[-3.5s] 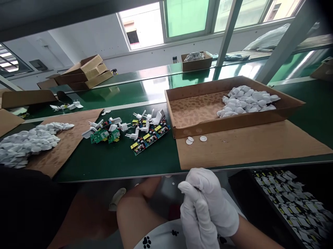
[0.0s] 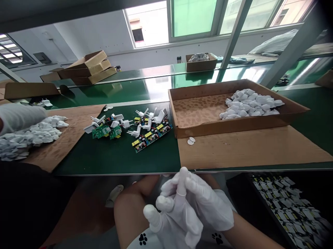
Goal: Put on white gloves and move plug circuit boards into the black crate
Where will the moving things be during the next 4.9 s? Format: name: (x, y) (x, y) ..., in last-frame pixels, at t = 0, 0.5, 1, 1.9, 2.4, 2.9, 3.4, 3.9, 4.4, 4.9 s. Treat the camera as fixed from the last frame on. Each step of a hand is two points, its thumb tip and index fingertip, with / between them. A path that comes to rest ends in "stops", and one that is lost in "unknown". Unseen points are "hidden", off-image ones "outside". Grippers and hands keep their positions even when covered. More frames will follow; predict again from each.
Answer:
left hand: (139, 207)/(160, 205) (146, 198)/(158, 191) (143, 193)/(144, 193) (181, 178)/(175, 167) (177, 185)/(176, 176) (180, 192)/(182, 183) (160, 180)/(173, 174) (195, 189)/(192, 175) (201, 185)/(186, 164) (203, 182)/(187, 162)

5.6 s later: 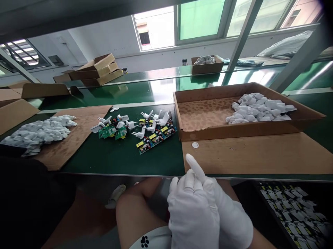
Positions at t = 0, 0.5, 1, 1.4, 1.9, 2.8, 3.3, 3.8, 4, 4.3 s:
left hand: (210, 184)/(198, 171) (188, 181)/(183, 170) (179, 172)/(176, 164) (178, 172)/(176, 164) (171, 171)/(173, 162) (130, 151)/(138, 151) (98, 128)/(108, 126) (169, 192)/(174, 182) (162, 199)/(167, 178) (192, 188)/(193, 182)

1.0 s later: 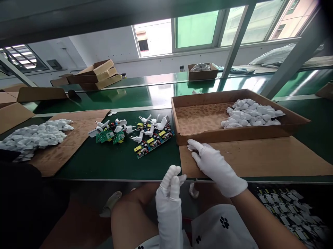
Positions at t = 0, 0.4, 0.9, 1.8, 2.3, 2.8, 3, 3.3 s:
left hand: (176, 176)/(174, 168) (176, 176)/(174, 167) (169, 175)/(171, 166) (128, 155)/(136, 155) (96, 132)/(107, 130) (167, 196)/(172, 186) (159, 203)/(165, 182) (189, 191)/(190, 185)
right hand: (194, 151)/(188, 142) (193, 152)/(188, 142) (187, 158)/(181, 145) (173, 224)/(180, 178) (187, 227)/(186, 186) (176, 233)/(182, 187) (179, 232)/(183, 186) (185, 215)/(195, 174)

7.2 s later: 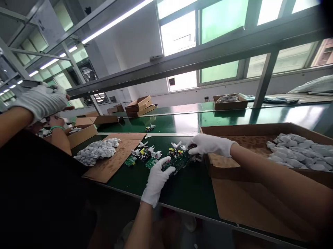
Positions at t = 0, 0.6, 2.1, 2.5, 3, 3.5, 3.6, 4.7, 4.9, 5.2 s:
circuit board strip with white plugs: (178, 161) (177, 149) (177, 146) (179, 146) (179, 144) (175, 162) (175, 162) (176, 175) (173, 174) (174, 182)
left hand: (174, 166)/(171, 156) (164, 141)/(168, 145) (174, 146)/(170, 143) (173, 142)/(172, 142) (179, 149)/(173, 141) (176, 164)/(170, 157) (175, 165)/(170, 158) (170, 187)/(178, 185) (165, 188)/(174, 185) (162, 193)/(171, 191)
right hand: (190, 153)/(187, 151) (182, 137)/(182, 141) (184, 144)/(184, 138) (182, 143)/(180, 137) (184, 144)/(184, 129) (184, 162)/(178, 150) (183, 163)/(178, 151) (171, 164)/(173, 172) (171, 162)/(170, 169) (179, 169)/(177, 180)

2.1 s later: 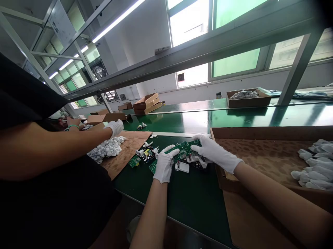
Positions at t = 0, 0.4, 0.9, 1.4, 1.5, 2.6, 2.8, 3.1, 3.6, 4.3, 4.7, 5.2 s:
circuit board strip with white plugs: (183, 150) (185, 151) (184, 148) (180, 166) (179, 166) (180, 182) (176, 182) (177, 194) (173, 177) hidden hidden hidden
circuit board strip with white plugs: (188, 156) (188, 156) (188, 156) (188, 156) (188, 156) (188, 156) (188, 156) (188, 156) (188, 156) (189, 157) (192, 135) (225, 128)
left hand: (180, 150)/(175, 145) (178, 145)/(177, 144) (185, 154)/(179, 144) (180, 172)/(174, 163) (179, 172)/(174, 164) (172, 199)/(182, 198) (165, 202)/(176, 200) (161, 210)/(172, 214) (182, 210)/(177, 184) (190, 175)/(186, 161) (196, 163)/(191, 151) (196, 143)/(199, 135)
right hand: (191, 147)/(191, 141) (188, 148)/(186, 140) (190, 149)/(192, 131) (190, 169)/(184, 155) (189, 170)/(183, 156) (175, 172)/(176, 180) (174, 171)/(173, 179) (183, 184)/(179, 196) (174, 173)/(172, 163) (190, 143)/(201, 149) (196, 118)/(197, 121) (222, 84)/(221, 88)

